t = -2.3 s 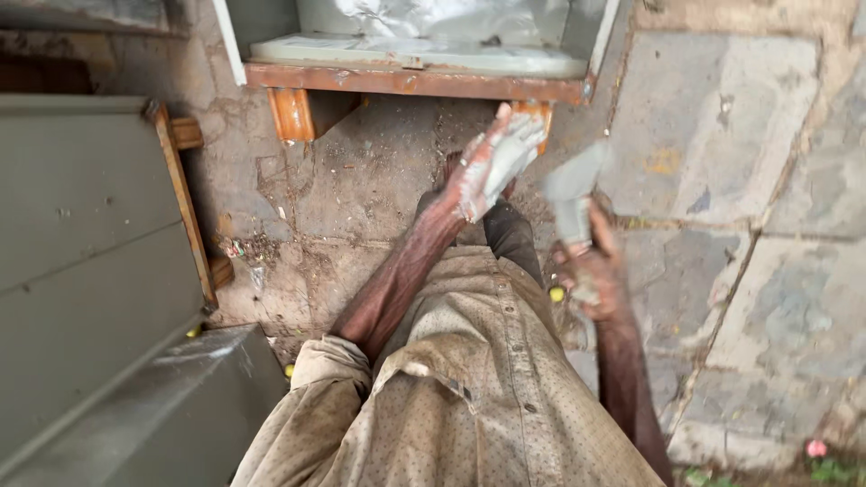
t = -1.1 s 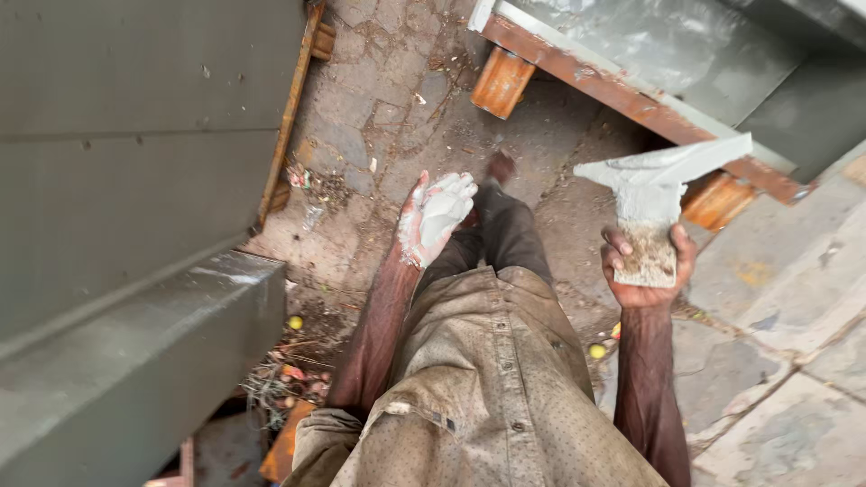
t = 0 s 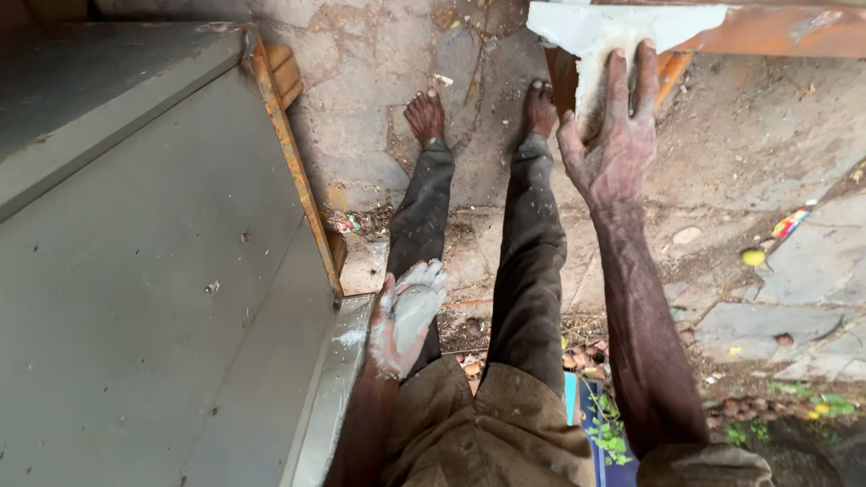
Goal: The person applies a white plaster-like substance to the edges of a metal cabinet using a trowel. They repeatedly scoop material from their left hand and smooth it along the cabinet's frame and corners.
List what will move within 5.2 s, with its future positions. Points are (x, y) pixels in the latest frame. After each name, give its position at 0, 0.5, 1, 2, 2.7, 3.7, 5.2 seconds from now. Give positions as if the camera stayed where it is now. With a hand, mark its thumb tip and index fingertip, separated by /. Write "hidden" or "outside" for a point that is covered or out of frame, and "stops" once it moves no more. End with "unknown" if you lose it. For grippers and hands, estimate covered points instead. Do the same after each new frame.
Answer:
T-shaped putty scraper: (609, 43) (592, 44) (588, 87) (515, 291) (659, 84) (661, 57) (648, 86)
lump of grey-white putty: (414, 311) (412, 310) (421, 299) (502, 194) (419, 250) (456, 258) (463, 256)
left hand: (383, 290)/(412, 267) (382, 279)/(420, 267) (389, 274)/(429, 254) (444, 144)/(536, 142) (398, 211)/(429, 204) (434, 222)/(463, 215) (442, 220)/(471, 211)
right hand: (580, 125)/(622, 57) (573, 123)/(612, 57) (548, 137)/(592, 101) (530, 337)/(521, 276) (623, 153)/(678, 94) (619, 131)/(671, 80) (605, 145)/(648, 98)

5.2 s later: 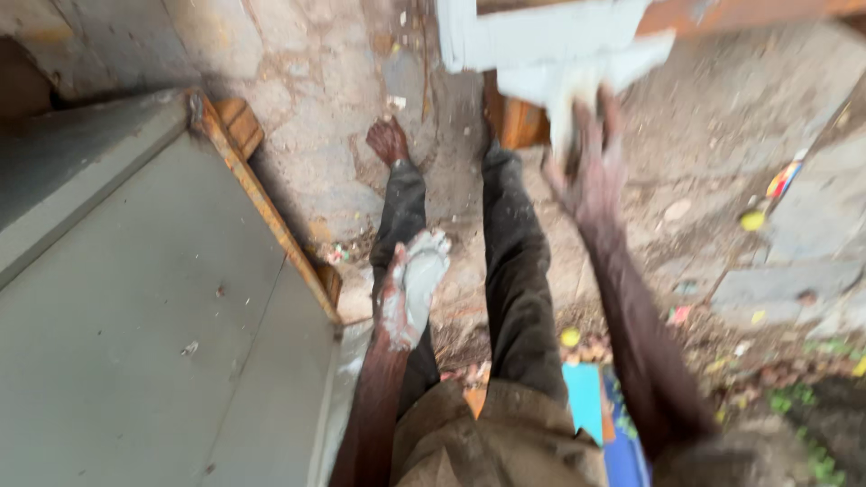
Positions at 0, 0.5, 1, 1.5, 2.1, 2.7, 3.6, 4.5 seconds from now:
T-shaped putty scraper: (576, 84) (549, 56) (542, 123) (586, 260) (644, 91) (491, 120) (558, 302) (648, 83)
lump of grey-white putty: (424, 279) (415, 280) (409, 277) (475, 253) (442, 249) (418, 286) (537, 213) (464, 282)
left hand: (396, 247)/(428, 231) (387, 247)/(419, 232) (381, 245)/(414, 227) (419, 216)/(488, 190) (377, 226)/(430, 179) (363, 275)/(397, 233) (452, 167)/(563, 151) (441, 250)/(469, 240)
right hand: (547, 147)/(577, 96) (524, 129)/(557, 74) (514, 175)/(545, 131) (565, 334)/(556, 285) (672, 179)/(660, 104) (582, 161)/(511, 120) (592, 344)/(569, 294) (612, 134)/(659, 94)

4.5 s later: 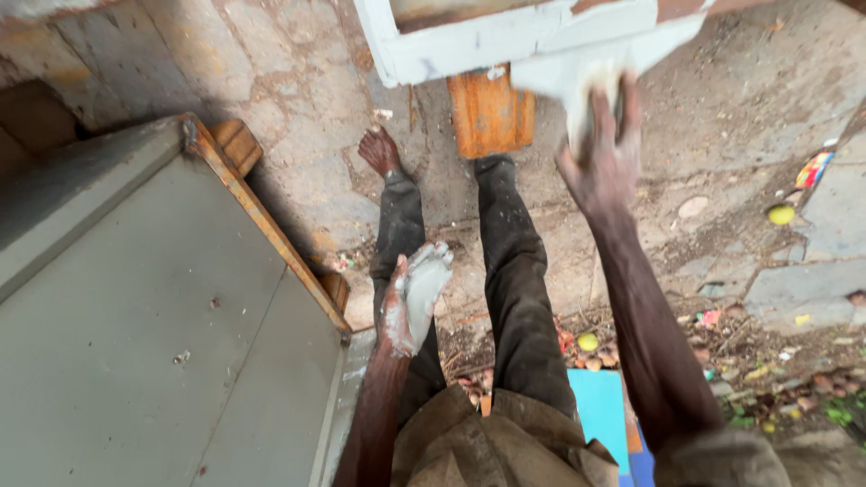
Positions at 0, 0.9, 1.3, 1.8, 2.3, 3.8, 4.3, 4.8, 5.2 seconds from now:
T-shaped putty scraper: (598, 76) (626, 47) (611, 30) (631, 50) (610, 58) (669, 26) (652, 28) (657, 28) (651, 21)
lump of grey-white putty: (426, 289) (434, 286) (429, 281) (431, 276) (425, 278) (446, 270) stops
left hand: (400, 259)/(433, 247) (406, 253)/(441, 241) (399, 249)/(432, 235) (402, 245)/(438, 231) (396, 245)/(430, 232) (420, 238)/(454, 228) (412, 236)/(445, 226) (421, 232)/(454, 222) (414, 230)/(448, 219)
right hand: (572, 131)/(607, 87) (607, 133)/(638, 78) (595, 113)/(625, 45) (608, 136)/(644, 78) (592, 133)/(625, 72) (651, 112)/(687, 41) (625, 108)/(662, 54) (640, 115)/(679, 45) (635, 109)/(671, 37)

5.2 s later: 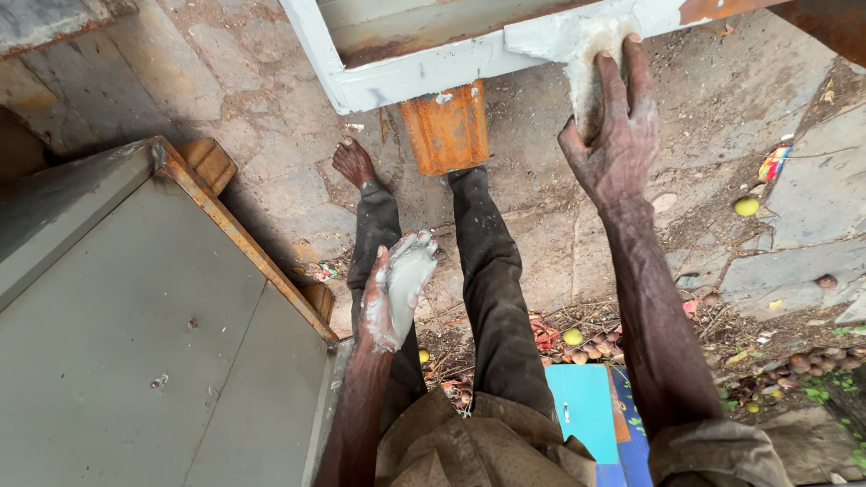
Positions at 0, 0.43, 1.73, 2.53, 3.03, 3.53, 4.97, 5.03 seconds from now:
T-shaped putty scraper: (590, 43) (625, 160) (563, 72) (659, 332) outside outside (616, 346) (628, 366)
lump of grey-white putty: (409, 281) (418, 256) (410, 309) (362, 471) (613, 353) outside (595, 240) (591, 241)
left hand: (379, 249)/(414, 236) (390, 231)/(425, 211) (353, 295)/(393, 254) (233, 434)/(357, 396) (585, 394)/(639, 267) unknown
right hand: (583, 124)/(607, 59) (595, 228)/(598, 180) (639, 137)/(588, 78) (726, 408)/(674, 366) outside/(721, 456) outside (655, 408)/(650, 353) (664, 418)/(669, 391)

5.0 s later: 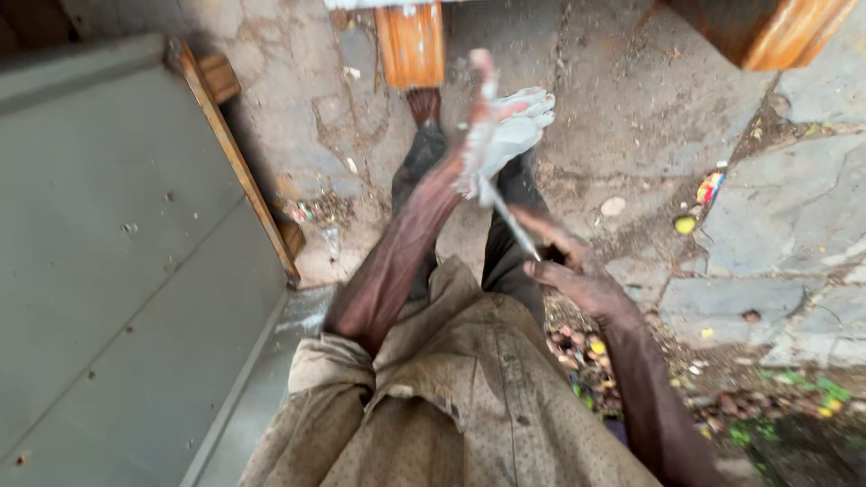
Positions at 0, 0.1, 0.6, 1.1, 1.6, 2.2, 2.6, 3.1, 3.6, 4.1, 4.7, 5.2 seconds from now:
T-shaped putty scraper: (506, 216) (508, 224) (607, 21) (615, 37) (608, 61) (616, 4) (630, 18) (584, 120) (643, 116) (622, 62) (648, 8) (652, 4)
lump of grey-white putty: (509, 141) (504, 137) (442, 201) (448, 207) (447, 210) (446, 202) (452, 188) (475, 144) (506, 122) (477, 193) stops
left hand: (472, 76)/(528, 89) (448, 65)/(526, 80) (430, 162)/(457, 170) (433, 169)/(466, 177) (432, 168)/(465, 170) (431, 163)/(460, 169) (438, 152)/(469, 159) (466, 113)/(490, 110) (511, 68)/(524, 82) (476, 158)/(492, 164) stops
right hand: (527, 272)/(528, 222) (531, 277)/(529, 235) (588, 76)/(612, 35) (588, 98)/(616, 55) (588, 103)/(615, 58) (602, 71)/(625, 19) (600, 84)/(633, 37) (576, 170)/(588, 127) (625, 156)/(637, 118) (610, 107)/(636, 61) (624, 81)/(657, 24) (628, 78)/(658, 20)

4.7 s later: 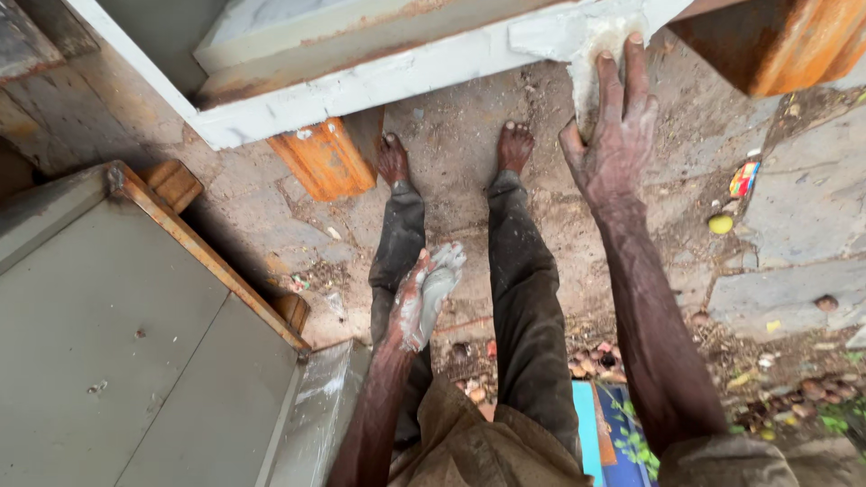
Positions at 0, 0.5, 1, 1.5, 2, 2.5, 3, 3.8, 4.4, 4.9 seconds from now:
T-shaped putty scraper: (595, 43) (598, 42) (587, 108) (574, 39) (620, 129) (662, 42) (675, 25) (683, 11) (675, 19) (656, 141)
lump of grey-white putty: (437, 292) (435, 293) (430, 287) (428, 288) (433, 286) (452, 290) (467, 286) (466, 283) (474, 283) (483, 283)
left hand: (425, 253)/(444, 244) (424, 256)/(447, 249) (415, 254)/(442, 246) (410, 253)/(439, 246) (414, 256)/(445, 245) (442, 259)/(466, 250) (458, 255)/(480, 247) (453, 248)/(477, 240) (460, 244)/(487, 240) (464, 240)/(493, 226)
right hand: (587, 130)/(610, 67) (589, 132)/(609, 65) (575, 169)/(596, 118) (567, 132)/(585, 59) (597, 198)/(628, 141) (639, 99)/(671, 60) (647, 116)/(682, 54) (668, 102)/(699, 29) (663, 110)/(692, 39) (642, 194)/(675, 135)

